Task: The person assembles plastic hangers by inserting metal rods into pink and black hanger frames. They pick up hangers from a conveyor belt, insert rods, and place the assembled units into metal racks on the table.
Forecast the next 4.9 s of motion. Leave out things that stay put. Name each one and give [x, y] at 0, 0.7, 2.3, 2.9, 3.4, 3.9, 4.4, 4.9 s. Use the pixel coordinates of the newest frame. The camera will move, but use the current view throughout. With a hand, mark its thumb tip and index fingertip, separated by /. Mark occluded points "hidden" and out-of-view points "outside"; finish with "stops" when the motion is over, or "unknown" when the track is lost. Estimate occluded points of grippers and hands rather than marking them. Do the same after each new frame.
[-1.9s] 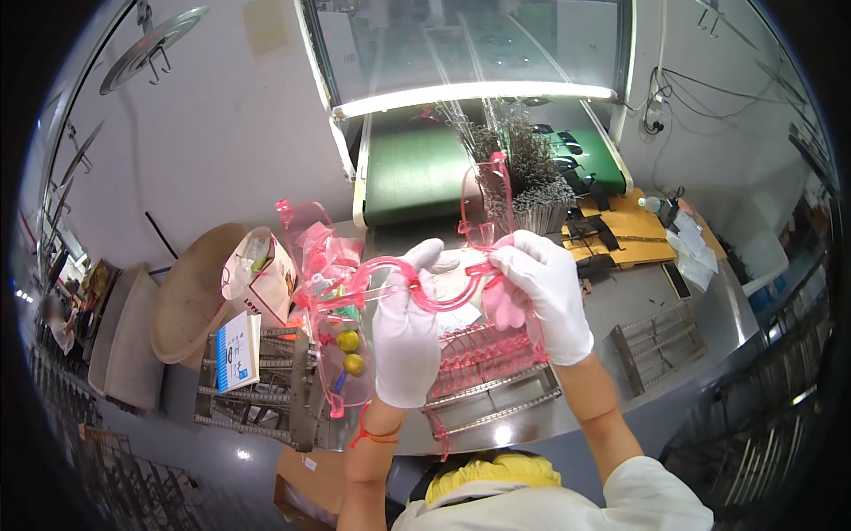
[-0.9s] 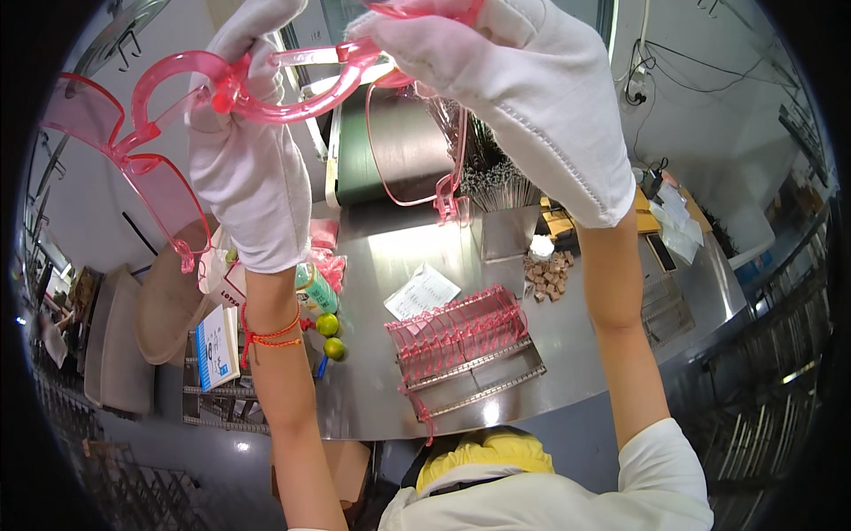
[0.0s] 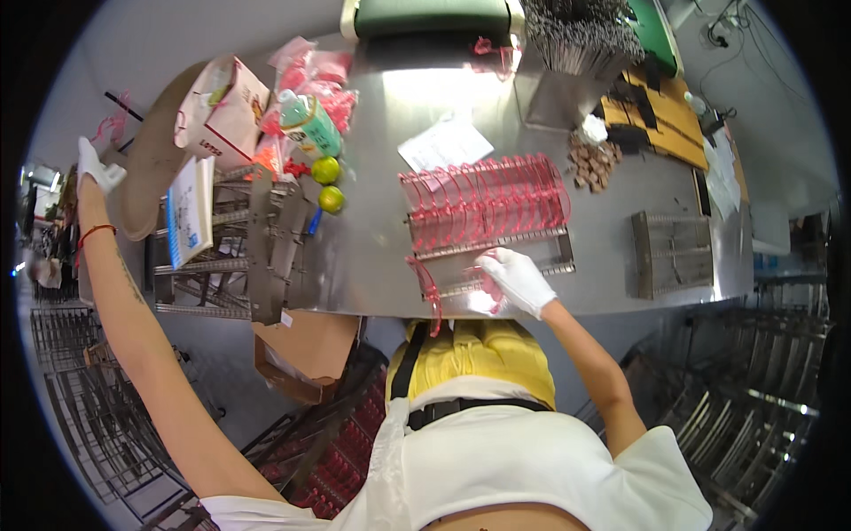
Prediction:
pink S-shaped plastic runner with lens: [489, 50] hidden [486, 143] [437, 124] [451, 124] [477, 156] [587, 155] [580, 123]
pink transparent glasses lens: [489, 281] [447, 294] stops
pink transparent glasses lens: hidden hidden [633, 185] [816, 264] [767, 265] [700, 135] [778, 268] [750, 202]
left hand: [91, 128]/[103, 143] [300, 232]/[303, 213] [494, 132]/[511, 88] [599, 156]/[583, 142] [505, 115]/[532, 103] [564, 165]/[551, 171] [584, 150]/[601, 144] [615, 132]/[620, 140]
right hand: [481, 260]/[478, 267] [450, 287]/[456, 288] [622, 93]/[599, 60] [810, 177]/[769, 58] [726, 66]/[695, 11] [527, 309]/[514, 273] [790, 168]/[732, 147] [733, 151]/[692, 139]

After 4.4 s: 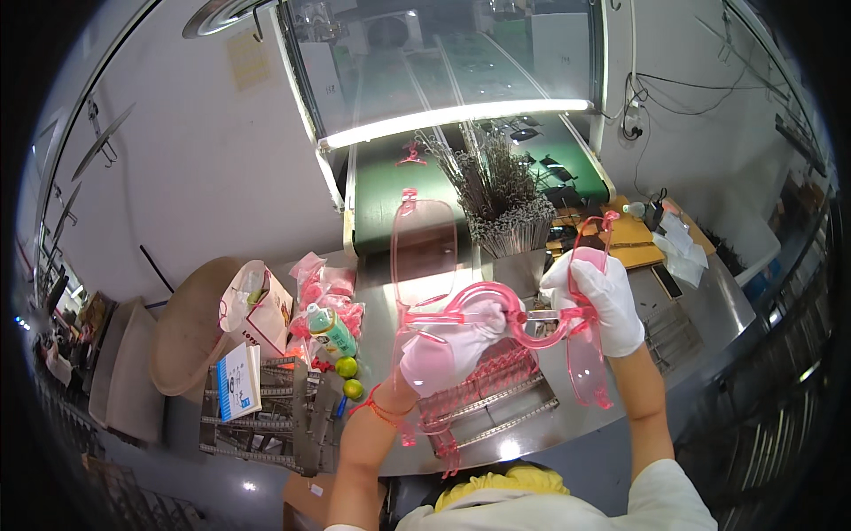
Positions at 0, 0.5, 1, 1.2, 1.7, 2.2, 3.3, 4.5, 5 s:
pink S-shaped plastic runner with lens: [516, 315] [510, 287] [359, 466] [165, 303] hidden hidden hidden hidden hidden
pink S-shaped plastic runner: [412, 155] [412, 155] [412, 155] [412, 155] [412, 155] [412, 155] [412, 155] [394, 331] [478, 301]
pink transparent glasses lens: [588, 312] [567, 292] [483, 443] [465, 447] [467, 454] [467, 451] hidden hidden hidden
pink transparent glasses lens: hidden hidden hidden hidden hidden hidden hidden [478, 295] [602, 291]
pink transparent glasses lens: hidden hidden hidden hidden hidden hidden hidden [336, 321] [435, 284]
left hand: [478, 319]/[491, 310] [493, 301]/[500, 303] [335, 443]/[329, 436] [174, 333]/[162, 334] [424, 425]/[437, 410] [409, 419]/[401, 408] [434, 434]/[426, 421] [423, 313]/[418, 308] [513, 280]/[527, 284]
right hand: [566, 258]/[536, 275] [559, 268]/[541, 277] [473, 422]/[474, 429] [459, 432]/[470, 435] [477, 438]/[466, 423] [458, 330]/[455, 320] [415, 185]/[423, 173] [484, 280]/[462, 284] [595, 254]/[562, 260]

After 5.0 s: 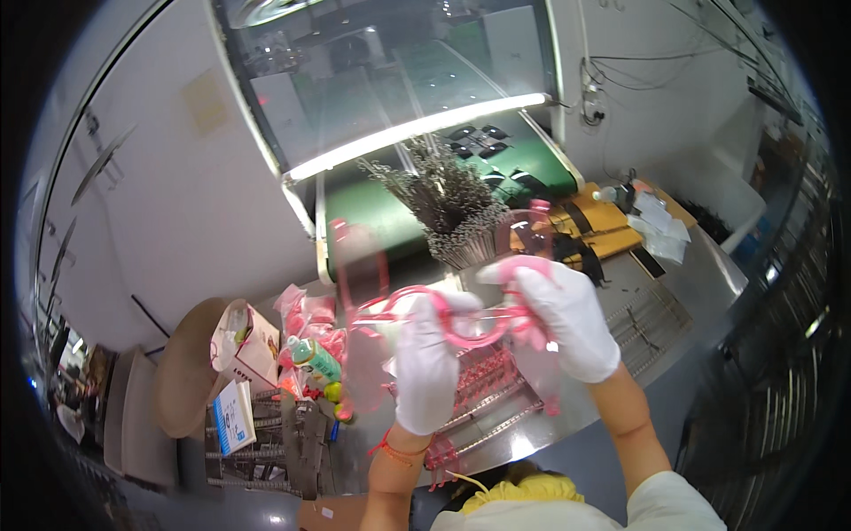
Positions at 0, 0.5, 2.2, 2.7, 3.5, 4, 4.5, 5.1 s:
pink S-shaped plastic runner: [443, 316] [519, 280] [393, 441] [333, 491] [414, 457] [147, 454] hidden hidden
pink transparent glasses lens: [532, 305] [583, 320] [523, 369] [468, 455] [461, 453] [457, 452] [457, 452] hidden
pink transparent glasses lens: [359, 319] [430, 245] [370, 470] [371, 471] [465, 451] [478, 443] [473, 448] hidden
left hand: [439, 304]/[457, 305] [503, 296]/[510, 270] [404, 435]/[414, 444] [341, 491]/[335, 485] [419, 458]/[415, 454] [177, 418]/[176, 416] [332, 400]/[340, 371] [468, 439]/[474, 422]
right hand: [517, 268]/[487, 277] [600, 274]/[558, 266] [504, 377]/[500, 377] [460, 438]/[470, 441] [442, 434]/[444, 448] [470, 435]/[480, 436] [469, 439]/[481, 439] [490, 410]/[494, 425]

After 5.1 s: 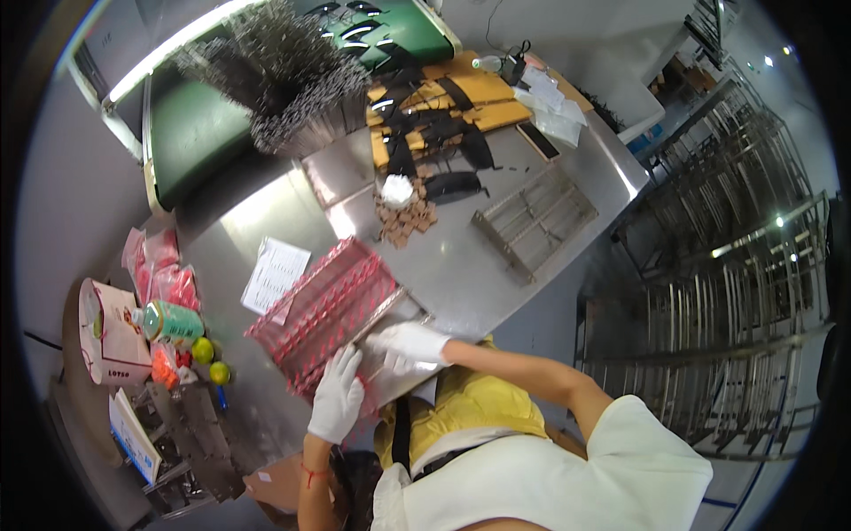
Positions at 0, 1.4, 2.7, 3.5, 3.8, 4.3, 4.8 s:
black cross-and-ring plastic runner: hidden [454, 110] [438, 262] [491, 264] [491, 278] [461, 288] [527, 252]
black curved visor lens: hidden [486, 97] [490, 224] [517, 219] stops
black curved visor lens: hidden hidden [431, 197] [502, 220] [510, 217] [529, 210] [529, 210]
black curved visor lens: hidden hidden [403, 276] [484, 209] [468, 200] [514, 212] [529, 207]
black curved visor lens: hidden hidden [516, 316] [571, 283] [532, 270] [569, 326] [556, 188]
left hand: [360, 383]/[360, 358] [517, 224]/[506, 216] [420, 273]/[408, 231] [459, 266]/[485, 219] [459, 260]/[491, 243] [434, 292]/[454, 240] [513, 233]/[493, 217]
right hand: [374, 336]/[384, 351] [489, 102]/[483, 88] [503, 240]/[494, 227] [516, 239]/[501, 229] [509, 232]/[504, 200] [524, 233]/[510, 222] [523, 230]/[499, 208]

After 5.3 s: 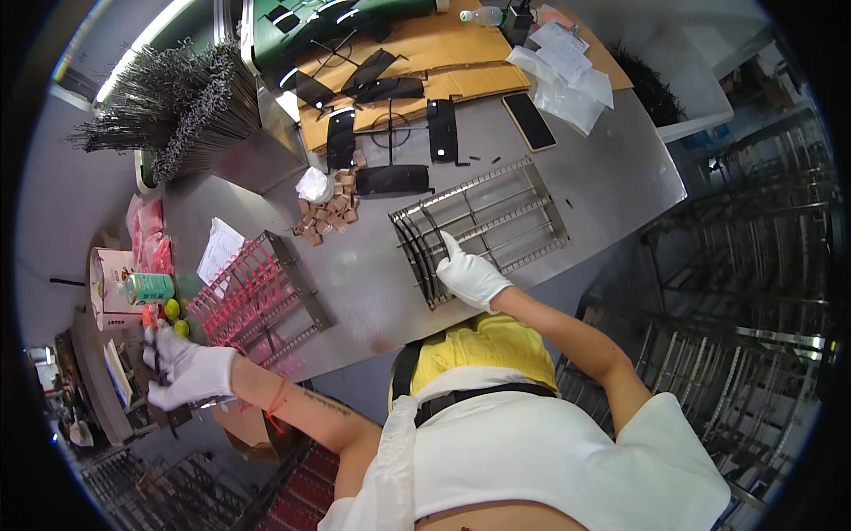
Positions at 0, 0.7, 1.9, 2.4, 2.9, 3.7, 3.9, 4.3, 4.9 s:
black cross-and-ring plastic runner: hidden hidden [322, 1] outside [357, 40] [278, 238] [291, 250] [363, 256] [327, 295]
black curved visor lens: hidden hidden outside outside [373, 91] [442, 217] [443, 218] [450, 240] [450, 240]
black curved visor lens: hidden hidden hidden hidden [414, 11] [300, 165] [308, 183] [396, 185] [445, 223]
black curved visor lens: hidden hidden hidden hidden outside [206, 253] [220, 261] [284, 203] [288, 225]
black curved visor lens: hidden hidden hidden hidden [256, 92] [281, 346] [294, 351] [294, 347] [244, 368]
left hand: [144, 357]/[138, 323] [479, 269]/[462, 231] [460, 261]/[449, 240] [473, 264]/[455, 240] [368, 177]/[344, 152] [243, 253]/[262, 203] [256, 269]/[273, 218] [316, 245]/[379, 214] [277, 272]/[353, 246]
right hand: [451, 273]/[456, 266] [441, 284]/[434, 270] [356, 14]/[341, 0] outside [408, 141]/[372, 101] [455, 250]/[452, 244] [447, 252]/[449, 239] [414, 224]/[407, 171] [444, 240]/[451, 227]

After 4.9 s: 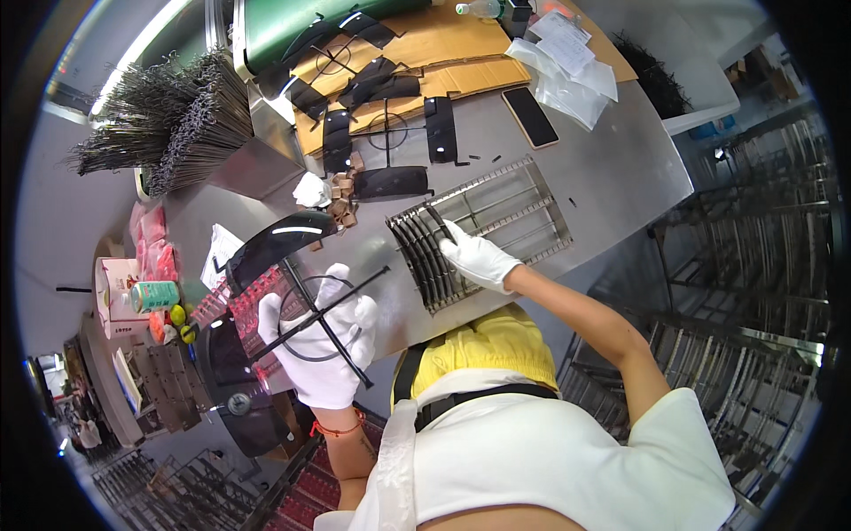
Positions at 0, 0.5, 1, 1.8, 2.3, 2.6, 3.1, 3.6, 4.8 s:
black cross-and-ring plastic runner: [319, 315] [298, 376] [226, 324] [165, 258] hidden hidden hidden hidden hidden
black cross-and-ring plastic runner with lenses: [334, 58] [334, 58] [334, 58] [334, 58] [334, 58] [334, 58] outside [338, 209] [411, 260]
black curved visor lens: [440, 228] [441, 264] hidden hidden hidden hidden hidden hidden hidden
black curved visor lens: [277, 246] [378, 205] [449, 235] [449, 240] hidden hidden hidden hidden hidden
black curved visor lens: [242, 392] [262, 407] [281, 420] [456, 225] hidden hidden hidden hidden hidden
black curved visor lens: [368, 29] [368, 29] [368, 29] [368, 29] [368, 29] [368, 29] outside [425, 151] hidden
black curved visor lens: hidden hidden hidden hidden [309, 32] [309, 32] [313, 92] [322, 159] [421, 181]
left hand: [268, 294]/[343, 264] [282, 341]/[307, 354] [203, 342]/[213, 291] [143, 292]/[161, 235] [491, 249]/[467, 198] [475, 253]/[456, 215] [343, 241]/[300, 220] [322, 184]/[329, 160] [371, 241]/[426, 215]
right hand: [441, 246]/[448, 231] [416, 221]/[391, 198] [457, 261]/[466, 254] [465, 264]/[467, 236] [460, 152]/[467, 153] [380, 54]/[392, 30] outside [451, 193]/[430, 161] [454, 227]/[449, 167]

